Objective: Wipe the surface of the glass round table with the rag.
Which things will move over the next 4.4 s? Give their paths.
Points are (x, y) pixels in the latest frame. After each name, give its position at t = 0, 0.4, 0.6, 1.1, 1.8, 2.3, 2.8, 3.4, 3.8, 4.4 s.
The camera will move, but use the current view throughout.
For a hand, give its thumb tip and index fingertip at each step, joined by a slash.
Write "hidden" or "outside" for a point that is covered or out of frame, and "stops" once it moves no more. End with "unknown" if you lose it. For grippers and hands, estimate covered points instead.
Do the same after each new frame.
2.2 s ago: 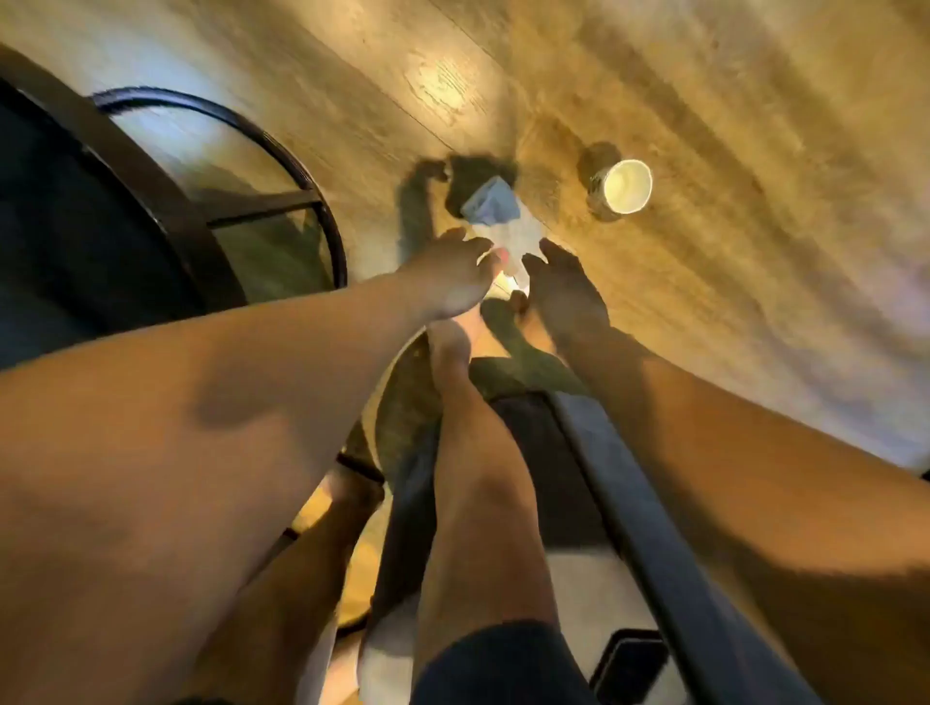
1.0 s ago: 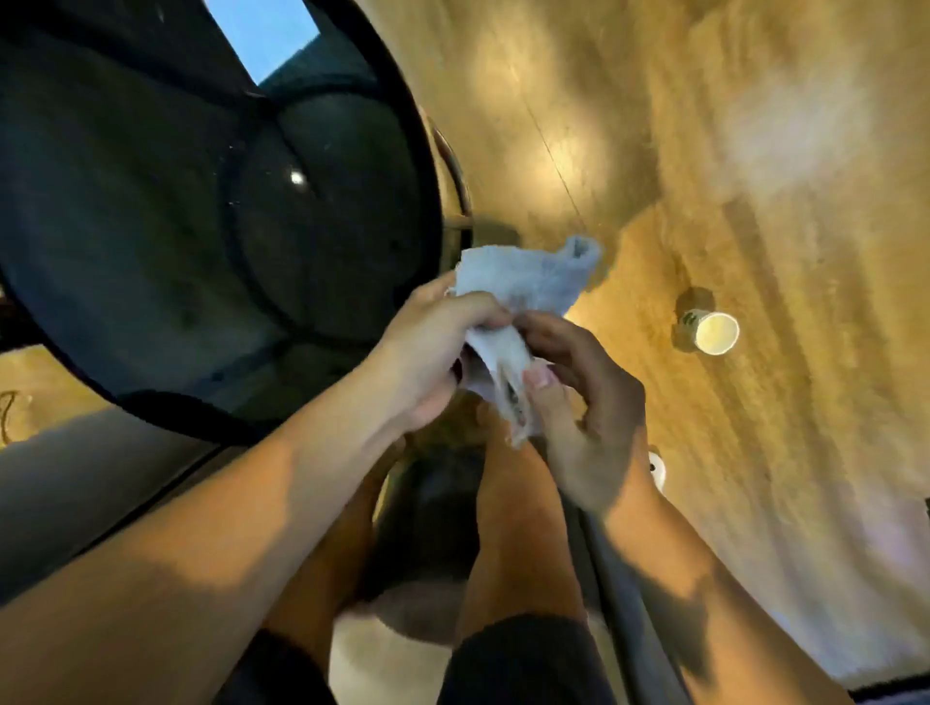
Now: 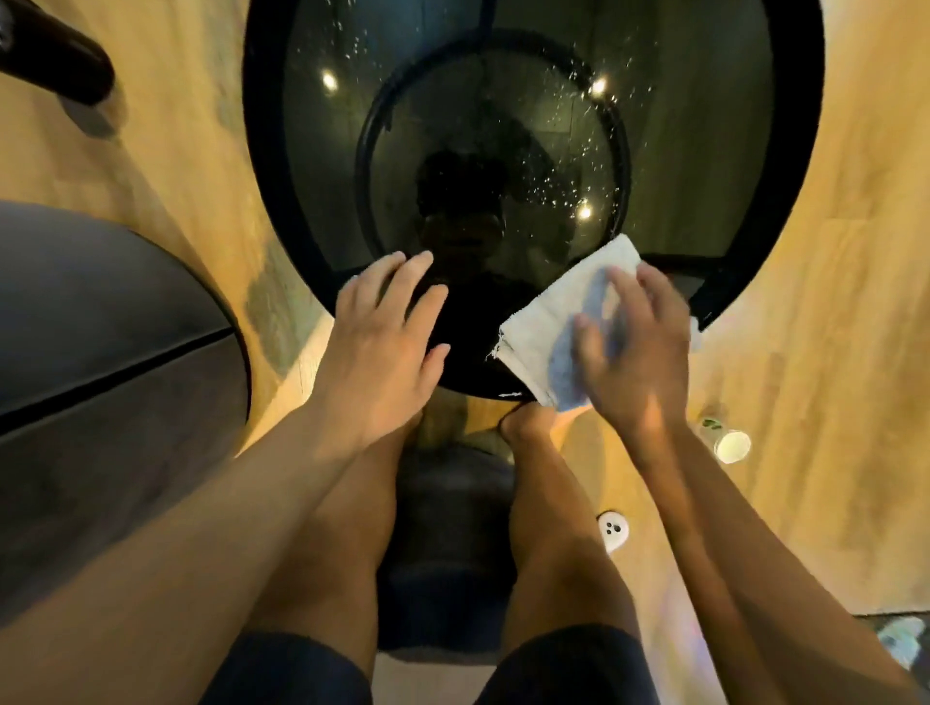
light gray rag: (570, 323) (565, 321) (687, 262) (471, 344) (449, 334) (609, 249) (496, 301) (473, 310) (722, 226) (699, 271)
left hand: (435, 344)/(429, 289) (429, 366)/(423, 287) (427, 363)/(421, 286) (426, 362)/(422, 286) (410, 365)/(419, 290) (430, 343)/(418, 289) (423, 346)/(415, 292) (438, 288)/(424, 235) (433, 282)/(423, 239) (428, 282)/(427, 239)
right hand: (587, 316)/(621, 273) (532, 370)/(526, 321) (659, 299)/(684, 248) (497, 379)/(491, 343) (450, 374)/(438, 337) (556, 288)/(581, 256) (459, 341)/(476, 308) (459, 345)/(471, 300) (696, 256)/(718, 212) (669, 296)/(684, 255)

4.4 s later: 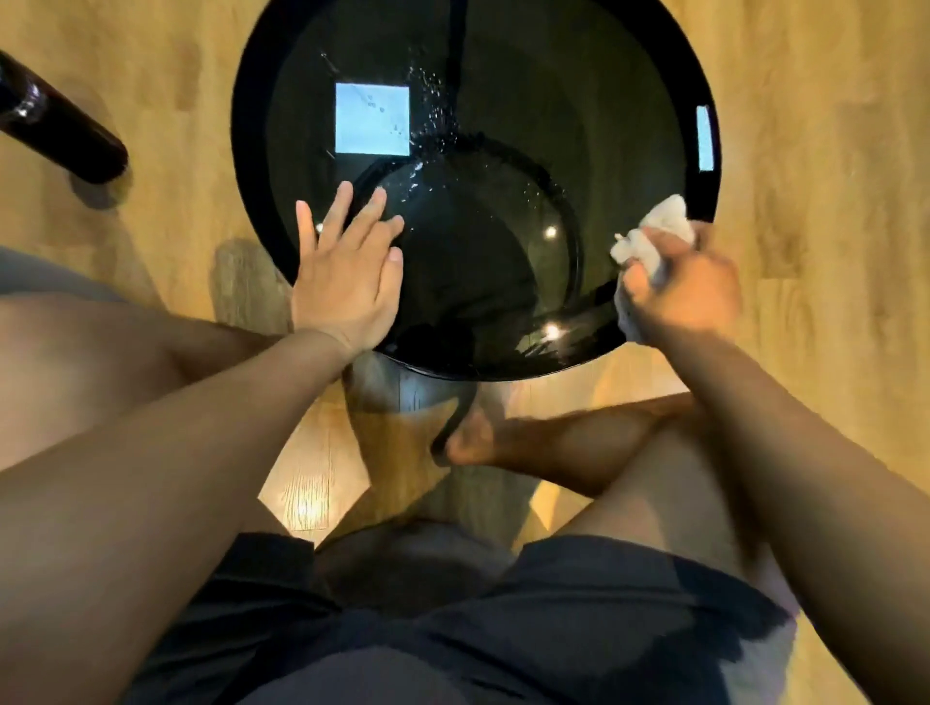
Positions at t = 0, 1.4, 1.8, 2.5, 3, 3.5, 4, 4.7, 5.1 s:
light gray rag: (651, 247) (543, 275) (482, 286) (536, 237) (658, 256) (383, 258) (503, 263) (301, 62) (335, 201)
left hand: (393, 247)/(394, 223) (313, 211)/(273, 159) (325, 171)/(271, 116) (316, 166)/(275, 112) (319, 169)/(286, 122) (304, 173)/(284, 127) (302, 166)/(281, 123) (286, 163)/(257, 117) (287, 156)/(252, 113)
right hand: (628, 265)/(635, 236) (530, 292)/(534, 268) (455, 300)/(494, 264) (496, 252)/(519, 228) (640, 236)/(667, 210) (404, 286)/(407, 240) (483, 281)/(507, 246) (273, 5)/outside (332, 250)/(333, 201)

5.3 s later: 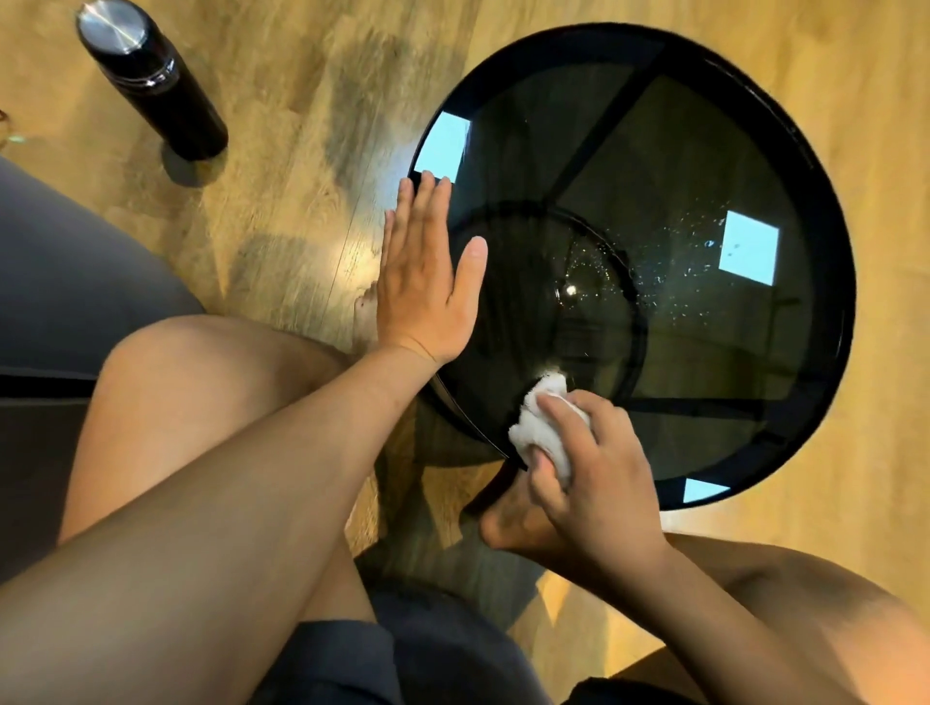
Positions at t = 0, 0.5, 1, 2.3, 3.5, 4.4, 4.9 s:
light gray rag: (543, 424) (459, 185) (481, 119) (788, 371) (545, 340) (600, 392) (493, 220)
left hand: (472, 236)/(441, 180) (465, 235)/(413, 178) (470, 236)/(432, 174) (517, 285)/(510, 229) (502, 264)/(494, 210) (501, 257)/(491, 208) (494, 248)/(477, 194)
right hand: (529, 445)/(537, 388) (456, 166)/(465, 125) (469, 129)/(489, 97) (787, 361)/(825, 342) (532, 355)/(547, 325) (611, 413)/(631, 375) (474, 232)/(487, 205)

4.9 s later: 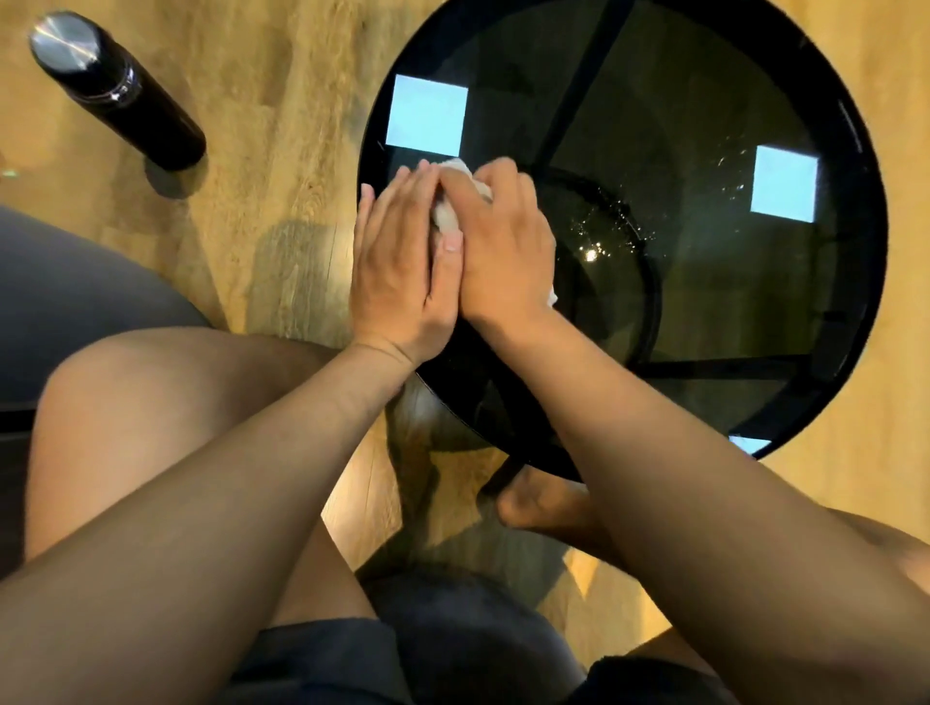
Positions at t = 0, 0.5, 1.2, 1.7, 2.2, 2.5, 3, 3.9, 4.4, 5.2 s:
light gray rag: (456, 196) (579, 404) (531, 321) (480, 286) (748, 280) (479, 357) (690, 399) (584, 389) (469, 100) (539, 385)
left hand: (452, 228)/(432, 171) (470, 241)/(441, 178) (471, 240)/(438, 179) (457, 236)/(436, 182) (464, 239)/(439, 185) (464, 240)/(441, 189) (458, 233)/(435, 183) (474, 273)/(456, 194) (456, 219)/(417, 150) (512, 341)/(517, 310)
right hand: (436, 212)/(449, 181) (550, 403)/(567, 371) (510, 351)/(520, 308) (460, 320)/(465, 293) (737, 280)/(753, 272) (493, 390)/(489, 355) (675, 395)/(685, 377) (551, 409)/(557, 389) (457, 88)/(467, 56) (520, 421)/(515, 381)

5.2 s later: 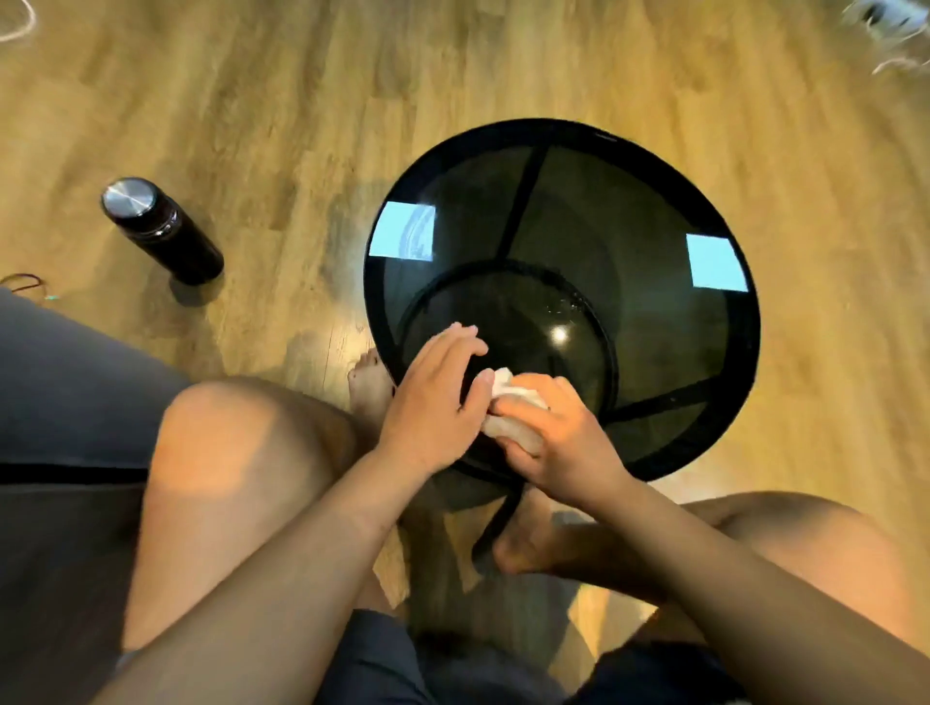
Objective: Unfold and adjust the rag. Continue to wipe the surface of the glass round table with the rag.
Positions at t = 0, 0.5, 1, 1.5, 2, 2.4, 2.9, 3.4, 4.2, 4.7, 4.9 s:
light gray rag: (511, 408) (593, 484) (573, 456) (585, 433) (588, 482) (603, 497) (633, 484) (597, 408) (616, 365) (570, 387) (559, 388)
left hand: (486, 371)/(488, 351) (599, 479)/(592, 464) (541, 434)/(547, 434) (534, 413)/(515, 390) (580, 482)/(569, 408) (585, 458)/(609, 458) (510, 470)/(529, 482) (579, 433)/(574, 377) (593, 412)/(581, 358) (481, 352)/(486, 348) (489, 375)/(487, 341)
right hand: (500, 439)/(493, 407) (644, 443)/(589, 442) (621, 459)/(611, 427) (613, 484)/(612, 417) (640, 453)/(616, 429) (635, 466)/(617, 419) (779, 397)/(766, 402) (615, 422)/(652, 383) (702, 337)/(731, 327) (497, 393)/(505, 371) (496, 407)/(509, 354)

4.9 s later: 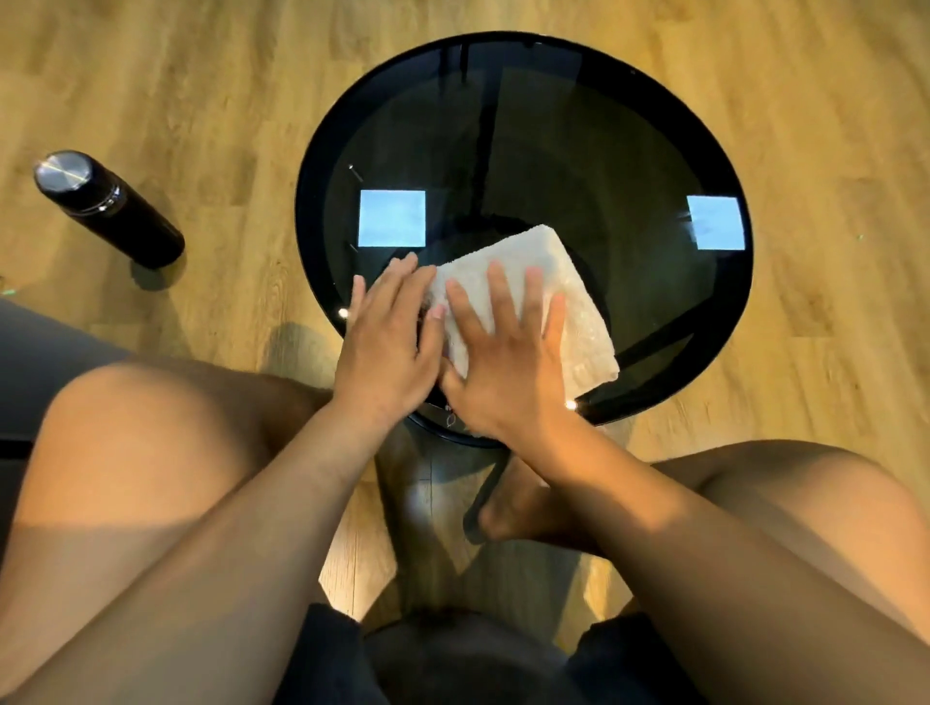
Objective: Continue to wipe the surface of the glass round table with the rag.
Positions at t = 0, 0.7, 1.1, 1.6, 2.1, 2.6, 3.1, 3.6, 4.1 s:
light gray rag: (520, 320) (691, 218) (661, 269) (618, 93) (685, 268) (603, 108) (416, 70) (684, 114) (360, 111)
left hand: (435, 306)/(433, 271) (469, 297)/(453, 243) (478, 305)/(457, 245) (478, 305)/(454, 240) (481, 304)/(453, 241) (480, 316)/(455, 243) (474, 312)/(450, 239) (429, 254)/(402, 193) (422, 247)/(388, 197)
right hand: (449, 345)/(463, 288) (635, 209)/(635, 190) (615, 273)/(611, 230) (579, 98)/(583, 70) (663, 325)/(647, 286) (551, 118)/(549, 97) (381, 111)/(395, 117) (691, 140)/(691, 126) (361, 157)/(336, 145)

